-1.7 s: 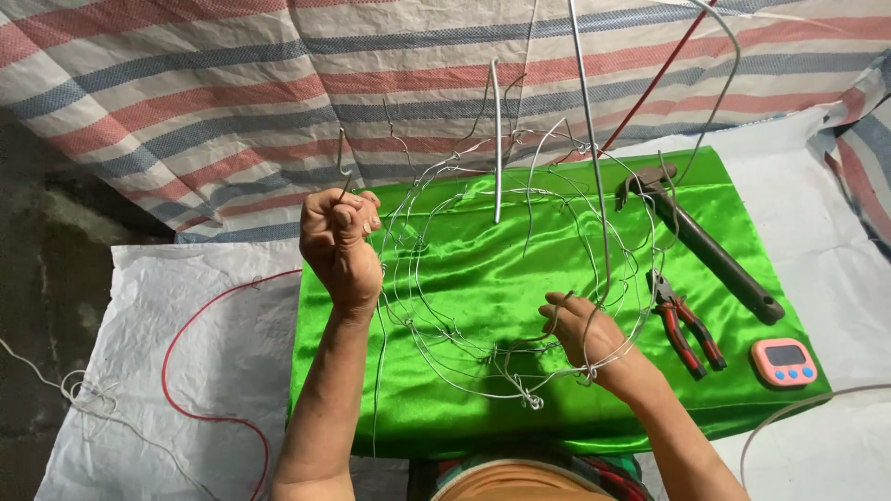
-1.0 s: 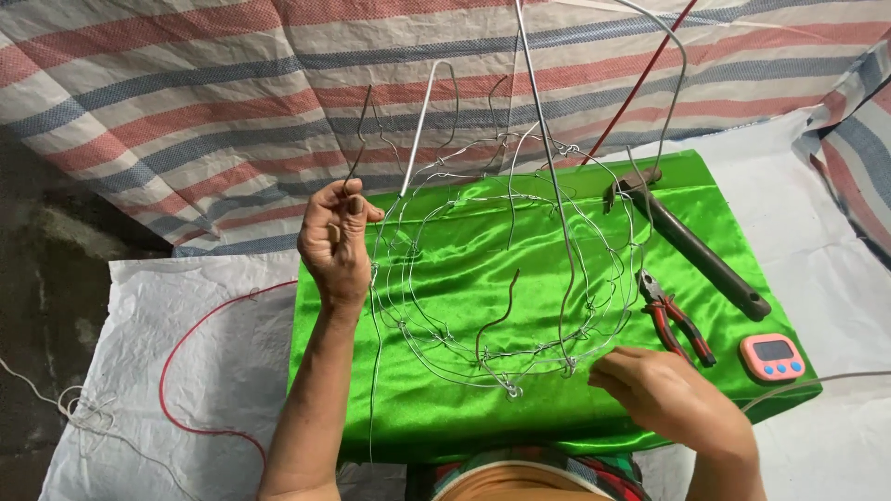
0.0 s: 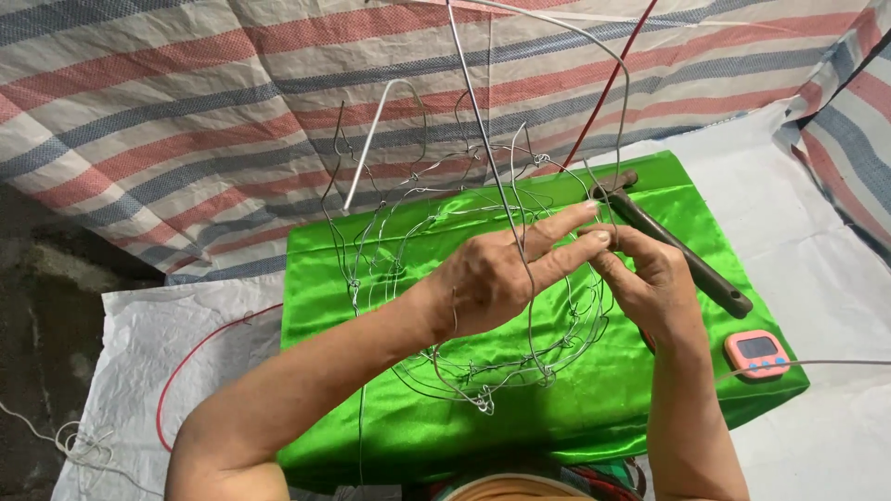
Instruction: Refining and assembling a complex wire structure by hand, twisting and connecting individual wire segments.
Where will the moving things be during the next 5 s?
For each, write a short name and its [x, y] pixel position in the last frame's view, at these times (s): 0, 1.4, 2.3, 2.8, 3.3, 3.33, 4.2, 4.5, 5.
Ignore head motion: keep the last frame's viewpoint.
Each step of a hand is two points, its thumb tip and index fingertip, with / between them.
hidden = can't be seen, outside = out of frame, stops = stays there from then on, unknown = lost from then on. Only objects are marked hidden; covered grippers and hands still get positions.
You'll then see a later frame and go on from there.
left hand: [565, 256]/[595, 231] [579, 214]/[586, 164] [576, 233]/[595, 205] [440, 217]/[442, 198] [506, 197]/[493, 158] [507, 196]/[496, 159] [491, 121]/[503, 121] [478, 115]/[495, 109] [488, 188]/[486, 188]
right hand: [594, 250]/[589, 241] [601, 251]/[596, 234] [602, 252]/[598, 234] [657, 229]/[661, 195] [565, 180]/[541, 125] [563, 178]/[537, 125] [519, 148]/[502, 149] [518, 151]/[500, 148] [553, 163]/[523, 132]

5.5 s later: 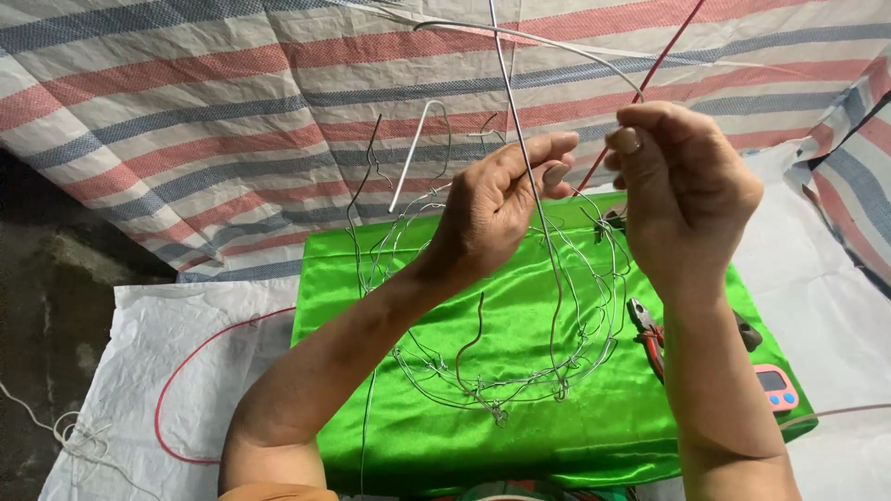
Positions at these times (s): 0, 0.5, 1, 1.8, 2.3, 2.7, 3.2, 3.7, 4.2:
left hand: [554, 173]/[567, 138] [562, 125]/[566, 77] [581, 180]/[540, 67] [617, 222]/[604, 123] [571, 173]/[560, 100] [552, 166]/[562, 107] [552, 170]/[572, 152] [516, 243]/[513, 219] [431, 224]/[449, 205]
right hand: [631, 134]/[634, 114] [608, 103]/[618, 59] [641, 68]/[638, 38] [659, 58]/[655, 42] [604, 131]/[602, 117] [601, 127]/[599, 115] [596, 295]/[592, 243] [577, 234]/[600, 229] [606, 214]/[599, 175]

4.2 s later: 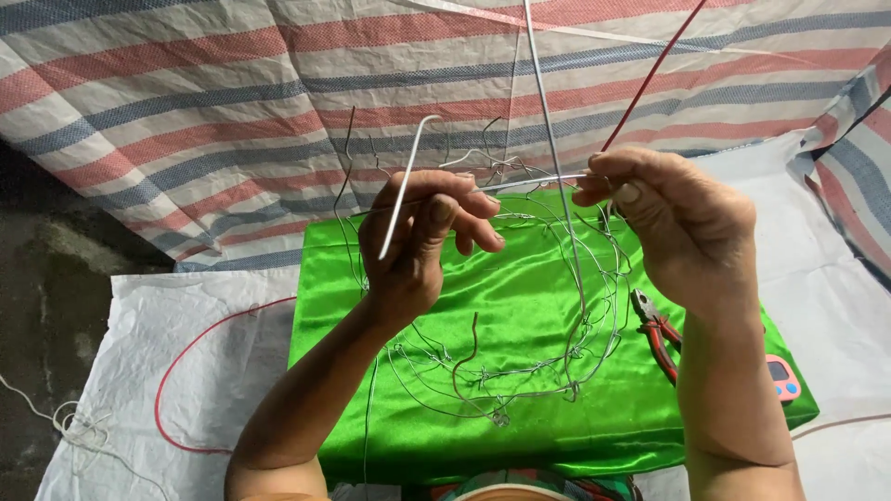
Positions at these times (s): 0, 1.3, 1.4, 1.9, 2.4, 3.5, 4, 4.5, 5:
left hand: [438, 213]/[456, 194] [473, 193]/[502, 179] [472, 187]/[509, 174] [475, 179]/[488, 174] [538, 129]/[536, 97] [471, 258]/[471, 228] [315, 344]/[305, 304] [331, 320]/[344, 276] [356, 249]/[353, 236]
right hand: [616, 203]/[610, 162] [614, 162]/[607, 183] [616, 162]/[608, 186] [569, 195]/[567, 212] [570, 192]/[569, 209] [637, 199]/[663, 159] [704, 270]/[702, 241] [728, 237]/[720, 226] [795, 230]/[779, 224]

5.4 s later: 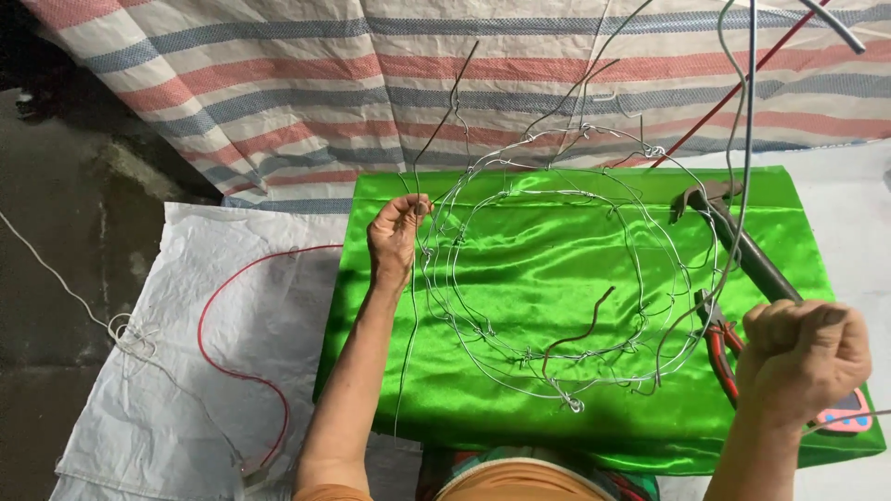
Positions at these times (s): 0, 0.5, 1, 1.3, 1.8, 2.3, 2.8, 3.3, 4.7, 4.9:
round wire frame with protruding strands: [565, 262] [564, 268] [565, 264] [574, 268] [579, 269] [579, 274] [578, 275] [574, 272] [578, 264] [583, 266]
left hand: [422, 209]/[422, 198] [430, 184]/[432, 172] [446, 164]/[448, 151] [468, 155]/[472, 138] [490, 158]/[490, 134] [476, 158]/[466, 160] [456, 159]/[449, 160] [437, 153]/[466, 157] [546, 101]/[561, 85] [573, 110]/[598, 83]
right hand: [840, 308]/[803, 334] [746, 348]/[744, 342] [620, 281]/[623, 248] [572, 203]/[574, 181] [498, 168]/[484, 149] [502, 158]/[489, 158] [502, 159]/[492, 164] [498, 162]/[495, 169] [561, 149]/[560, 122] [553, 153]/[553, 127]

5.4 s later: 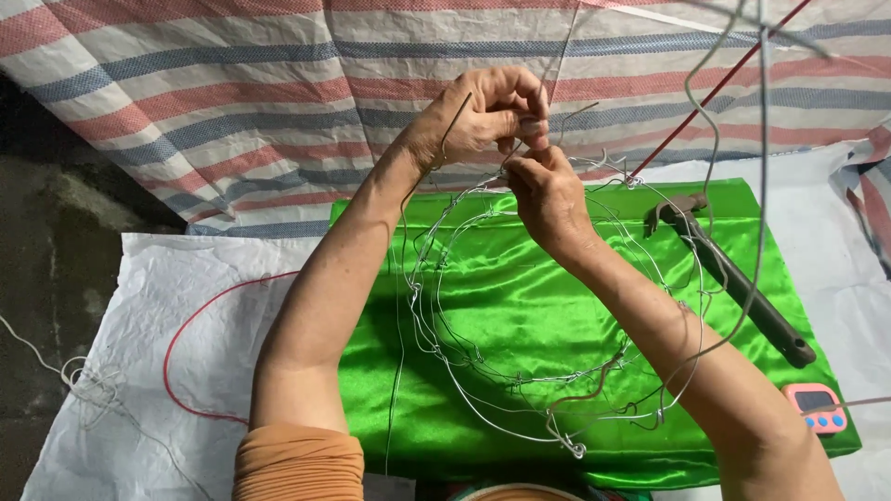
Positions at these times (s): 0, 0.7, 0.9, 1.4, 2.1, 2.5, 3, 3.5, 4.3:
round wire frame with protruding strands: [553, 295] [551, 293] [555, 297] [555, 295] [545, 280] [548, 283] [550, 277] [548, 286] [550, 293]
left hand: [538, 124]/[540, 116] [489, 139]/[492, 130] [500, 128]/[522, 124] [493, 125]/[515, 118] [388, 174]/[402, 171] [414, 213]/[420, 206] [432, 200]/[435, 194] [436, 197]/[440, 193] [430, 156]/[438, 175]
right hand: [512, 175]/[504, 165] [503, 174]/[502, 165] [505, 173]/[504, 165] [507, 171]/[502, 160] [487, 196]/[480, 188] [468, 176]/[458, 165] [471, 178]/[458, 167] [472, 172]/[459, 167] [461, 191]/[452, 187]

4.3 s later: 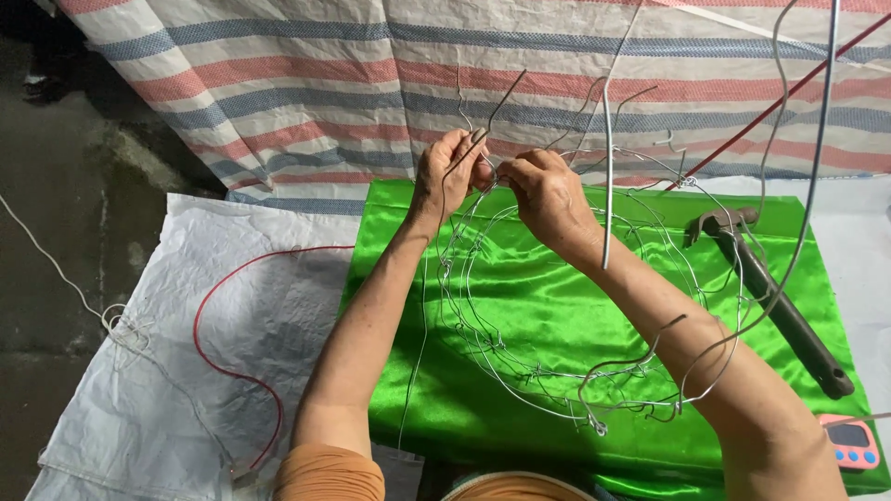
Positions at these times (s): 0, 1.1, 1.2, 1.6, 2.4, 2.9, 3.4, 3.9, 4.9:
round wire frame with protruding strands: [585, 287] [587, 285] [588, 284] [589, 281] [591, 285] [595, 284] [601, 283] [600, 293] [603, 283]
left hand: [479, 138]/[484, 158] [502, 173]/[498, 171] [501, 173]/[498, 177] [501, 176]/[503, 170] [498, 183]/[500, 184] [497, 183]/[492, 159] [503, 185]/[503, 176] [506, 200]/[511, 190] [507, 196]/[505, 195]
right hand: [506, 176]/[497, 171] [514, 175]/[505, 171] [514, 174]/[506, 170] [515, 170]/[508, 166] [526, 169]/[516, 167] [526, 174]/[517, 162] [519, 190]/[509, 163] [518, 186]/[486, 164] [508, 215]/[507, 218]

